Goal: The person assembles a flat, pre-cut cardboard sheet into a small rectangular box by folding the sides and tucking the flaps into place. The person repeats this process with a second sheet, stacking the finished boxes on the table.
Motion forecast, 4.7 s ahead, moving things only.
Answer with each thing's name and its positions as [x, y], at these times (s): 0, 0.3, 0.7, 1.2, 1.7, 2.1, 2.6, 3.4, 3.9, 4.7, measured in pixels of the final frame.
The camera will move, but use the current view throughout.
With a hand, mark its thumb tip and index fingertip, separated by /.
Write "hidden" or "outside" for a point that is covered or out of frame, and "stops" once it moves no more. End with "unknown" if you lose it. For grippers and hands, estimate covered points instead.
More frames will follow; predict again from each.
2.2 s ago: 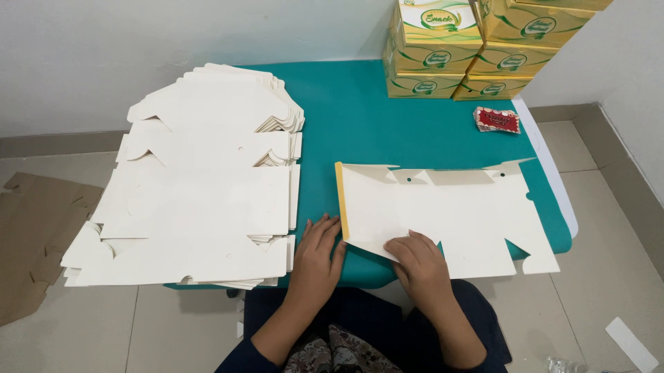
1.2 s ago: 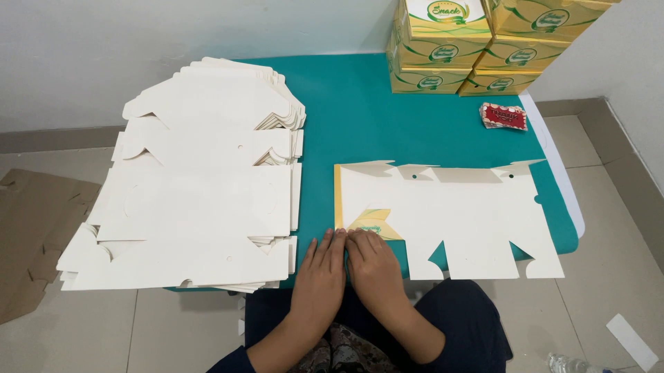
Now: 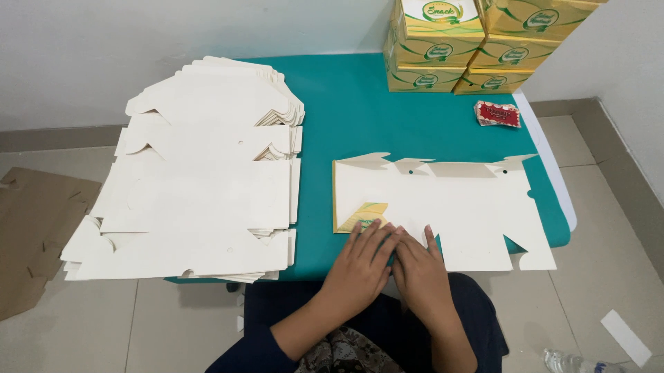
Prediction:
yellow and white cardboard snack box blank: [441, 204] [442, 204] [432, 197] [430, 195] [431, 195] [431, 195] [431, 196] [429, 191] [431, 190] [413, 189]
left hand: [392, 265]/[401, 232] [404, 272]/[400, 228] [401, 277]/[393, 228] [404, 273]/[398, 227] [407, 271]/[397, 227] [406, 273]/[398, 227] [406, 273]/[398, 228] [408, 275]/[397, 228] [406, 277]/[398, 228] [401, 274]/[375, 219]
right hand: [398, 259]/[388, 239] [394, 268]/[389, 238] [420, 233]/[445, 203] [407, 232]/[403, 224] [422, 246]/[414, 228] [415, 252]/[407, 223] [414, 254]/[407, 230] [452, 213]/[465, 213] [431, 227]/[430, 223] [440, 231]/[448, 219]

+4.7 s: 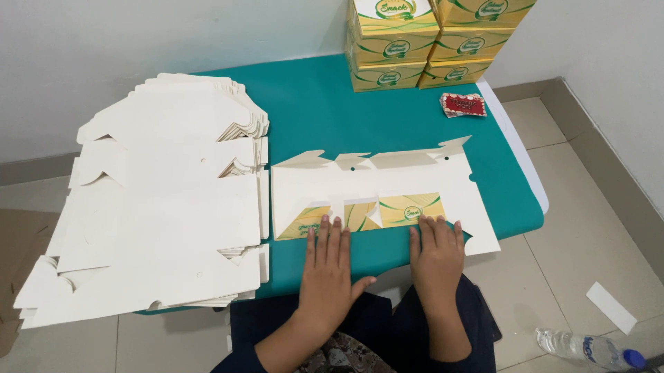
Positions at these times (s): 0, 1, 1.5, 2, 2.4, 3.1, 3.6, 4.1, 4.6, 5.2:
left hand: [378, 278]/[346, 225] [437, 270]/[434, 217] [429, 267]/[434, 217] [436, 267]/[435, 234] [408, 211]/[413, 191] [415, 216]/[415, 209] [415, 216]/[415, 209] [380, 238]/[379, 216] [377, 220]/[374, 220] [419, 217]/[416, 218]
right hand: [414, 229]/[420, 217] [484, 252]/[502, 241] [456, 212]/[476, 201] [472, 222]/[476, 212] [442, 220]/[451, 213] [456, 211]/[467, 204] [438, 213]/[429, 207] [434, 215]/[428, 208] stops

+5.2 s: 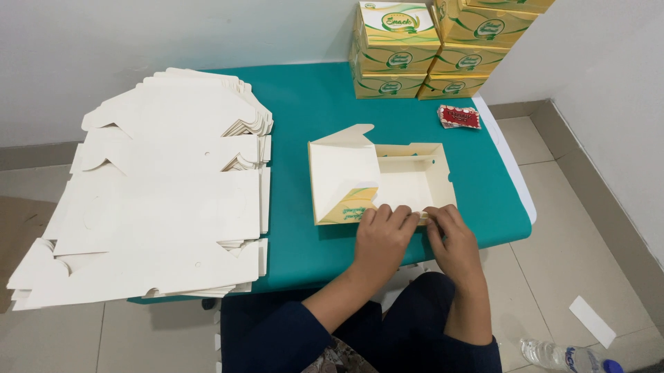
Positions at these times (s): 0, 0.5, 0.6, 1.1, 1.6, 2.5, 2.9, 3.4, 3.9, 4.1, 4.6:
yellow and white cardboard snack box blank: [382, 182] [384, 180] [381, 178] [377, 167] [376, 160] [394, 155] [399, 160] [390, 157] stops
left hand: [417, 218]/[413, 219] [394, 223]/[394, 223] [379, 227]/[382, 228] [390, 237]/[381, 203] [369, 224]/[367, 222] [367, 209]/[358, 201] [368, 205]/[362, 201] [368, 205]/[362, 202] [354, 199]/[353, 193] [350, 200]/[355, 195] [360, 204]/[365, 200]
right hand: [428, 220]/[423, 212] [478, 215]/[484, 193] [471, 209]/[483, 184] [417, 223]/[418, 210] [390, 218]/[388, 191] [389, 197]/[392, 192] [403, 194]/[401, 190] [381, 202]/[377, 191] stops

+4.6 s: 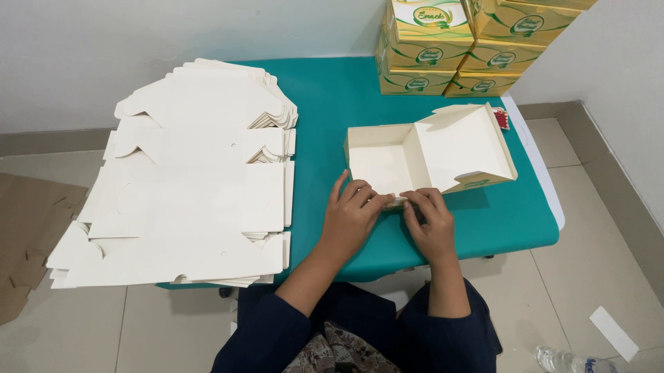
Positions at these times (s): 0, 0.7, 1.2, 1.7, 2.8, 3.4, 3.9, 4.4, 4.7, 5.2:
yellow and white cardboard snack box blank: [417, 160] [415, 166] [421, 173] [424, 187] [420, 198] [414, 203] [414, 200] [412, 200] [410, 200] [409, 196]
left hand: [384, 202]/[390, 199] [357, 190]/[359, 179] [370, 197]/[371, 190] [381, 199]/[374, 187] [371, 195]/[369, 181] [371, 185]/[359, 173] [370, 177]/[355, 171] [367, 196]/[374, 156] [361, 204]/[376, 175] [370, 211]/[385, 189]
right hand: [406, 201]/[401, 194] [440, 202]/[442, 183] [504, 142]/[467, 133] [476, 190]/[474, 163] [460, 208]/[466, 177] [456, 217]/[462, 178] [459, 216]/[461, 185] [451, 216]/[458, 177] [452, 220]/[449, 180] [442, 229]/[444, 192]

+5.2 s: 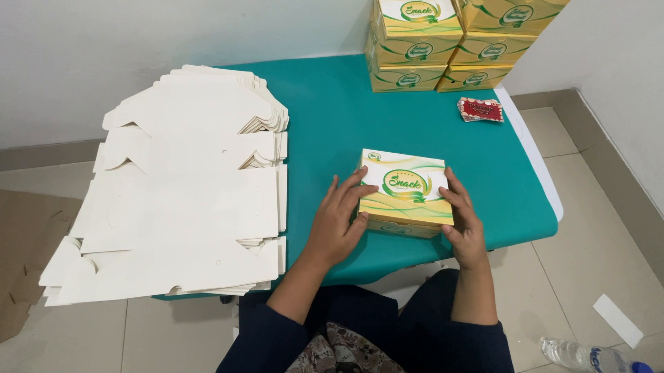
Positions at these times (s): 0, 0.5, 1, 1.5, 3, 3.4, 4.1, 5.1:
yellow and white cardboard snack box blank: [404, 194] [402, 191] [405, 190] [399, 175] outside outside outside outside
yellow and white cardboard snack box blank: [182, 181] [182, 181] [182, 181] [182, 181] [182, 181] [182, 181] [182, 181] [202, 189]
left hand: [365, 212]/[378, 189] [359, 207]/[379, 188] [360, 211]/[376, 177] [374, 206]/[367, 177] [384, 218]/[383, 199] [393, 225]/[389, 208] [389, 285]/[399, 282] [115, 306]/[129, 292]
right hand: [439, 226]/[439, 188] [445, 219]/[438, 190] [433, 214]/[440, 179] [444, 207]/[444, 197] [487, 45]/[493, 39] outside [273, 194]/[266, 169] [276, 282]/[252, 272]

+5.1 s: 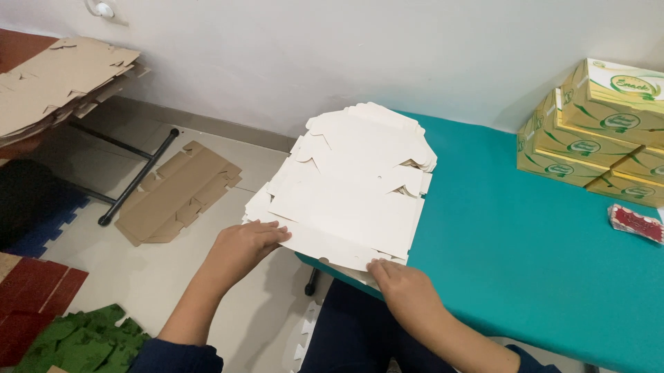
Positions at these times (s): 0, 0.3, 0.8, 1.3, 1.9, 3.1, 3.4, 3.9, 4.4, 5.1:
yellow and white cardboard snack box blank: [351, 191] [359, 183] [513, 249] [519, 250] [513, 252] [513, 251] [513, 252] [502, 282] [519, 262] [505, 262]
left hand: [278, 243]/[287, 239] [297, 219]/[308, 208] [466, 286]/[483, 286] [498, 318]/[510, 292] [481, 355]/[502, 299] [477, 353]/[497, 300] [471, 347]/[480, 296] [462, 344]/[482, 301] [515, 348]/[521, 289] [505, 344]/[511, 290]
right hand: [385, 284]/[372, 266] [414, 241]/[401, 232] [602, 347]/[595, 333] [516, 318]/[514, 300] [573, 339]/[561, 327] [526, 322]/[512, 308] [537, 317]/[550, 297] [554, 364]/[550, 338] [583, 279]/[569, 255] [545, 262]/[536, 247]

